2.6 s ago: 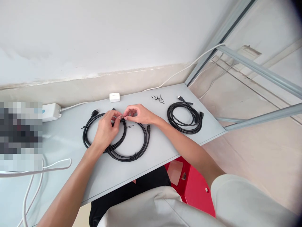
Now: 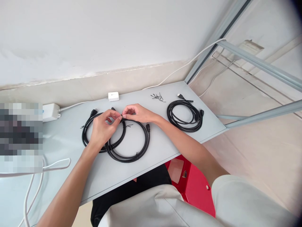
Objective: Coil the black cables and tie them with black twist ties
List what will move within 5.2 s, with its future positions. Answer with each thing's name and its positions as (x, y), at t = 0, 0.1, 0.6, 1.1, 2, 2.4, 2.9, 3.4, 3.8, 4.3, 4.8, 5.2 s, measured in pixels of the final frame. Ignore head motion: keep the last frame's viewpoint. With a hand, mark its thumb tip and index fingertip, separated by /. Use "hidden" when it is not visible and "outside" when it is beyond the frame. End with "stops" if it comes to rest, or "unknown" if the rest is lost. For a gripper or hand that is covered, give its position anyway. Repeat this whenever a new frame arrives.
coiled black cable: (127, 141) (127, 141) (127, 141) (127, 140) (128, 140) (128, 140) (127, 140) (126, 139) (124, 133) (122, 133) (122, 129) (121, 125)
black twist tie: (122, 117) (122, 116) (121, 118) (121, 116) (123, 118) (124, 117) (126, 117) (144, 83) (155, 89) (149, 96) stops
black twist tie: (137, 155) (137, 155) (137, 155) (137, 155) (137, 155) (137, 155) (137, 155) (137, 155) (137, 155) (134, 147) (131, 140) (128, 134)
left hand: (120, 117)/(120, 117) (121, 117)/(120, 117) (120, 119)/(121, 117) (120, 117)/(119, 119) (123, 122)/(124, 120) (122, 122)/(125, 116) (121, 122)/(125, 120) (122, 120)/(124, 119) (117, 116)/(118, 114) (139, 144)/(130, 139) (136, 148)/(131, 145) (132, 128)/(129, 130)
right hand: (123, 118)/(123, 117) (123, 117)/(124, 117) (121, 119)/(124, 117) (123, 119)/(120, 117) (125, 121)/(124, 119) (126, 118)/(126, 118) (127, 120)/(128, 119) (144, 82)/(144, 83) (155, 89)/(153, 91) (153, 86)/(153, 91) (137, 91)/(140, 99) (129, 96)/(131, 103)

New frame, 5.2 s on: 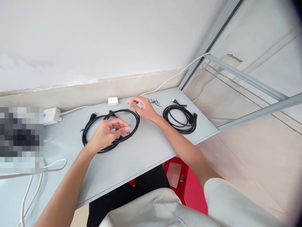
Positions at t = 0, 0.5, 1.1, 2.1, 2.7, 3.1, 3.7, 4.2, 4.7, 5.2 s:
coiled black cable: (120, 127) (119, 128) (120, 128) (118, 126) (126, 111) (198, 109) (229, 96) (190, 108) (183, 119) (180, 120)
black twist tie: (128, 132) (116, 118) (118, 113) (144, 94) hidden hidden hidden hidden hidden hidden
left hand: (131, 129)/(127, 131) (118, 115)/(116, 117) (118, 115)/(117, 114) (129, 136)/(127, 137) (146, 127)/(144, 121) (191, 124)/(196, 127) (215, 88)/(228, 66) (185, 86)/(177, 92) (174, 106)/(171, 105) (172, 114)/(172, 109)
right hand: (128, 101)/(130, 107) (117, 122)/(121, 124) (120, 115)/(122, 116) (143, 93)/(149, 103) (147, 100)/(142, 99) (227, 110)/(219, 104) (245, 108)/(245, 102) (208, 117)/(208, 112) (196, 114)/(196, 117) (186, 111)/(188, 104)

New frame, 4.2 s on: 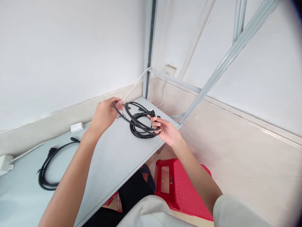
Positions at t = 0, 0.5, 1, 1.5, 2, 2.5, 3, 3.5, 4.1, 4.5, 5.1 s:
coiled black cable: (138, 117) (146, 125) (143, 126) stops
coiled black cable: (63, 165) (63, 165) (63, 165) (62, 165) (80, 172) (83, 174) (85, 174) (86, 173) (85, 171) (86, 171) (88, 169)
black twist tie: (39, 171) (39, 171) (39, 171) (52, 165) (66, 158) (70, 158) (71, 160) (73, 158) (70, 156) stops
left hand: (123, 101)/(123, 106) (133, 116)/(134, 115) (128, 125)/(131, 120) (53, 157)/(46, 157) (75, 156)/(78, 154) (74, 158)/(73, 154) (76, 160)/(73, 160) (74, 157)/(75, 159) (71, 157)/(74, 157) (70, 157)/(74, 157) (71, 156)/(73, 161)
right hand: (155, 119)/(154, 115) (155, 118)/(156, 119) (146, 117)/(148, 110) (75, 147)/(80, 140) (74, 151)/(77, 145) (78, 156)/(82, 154) (81, 156)/(80, 158) (78, 161)/(81, 156) (77, 156)/(79, 157) (78, 154)/(78, 157) (77, 155)/(81, 156)

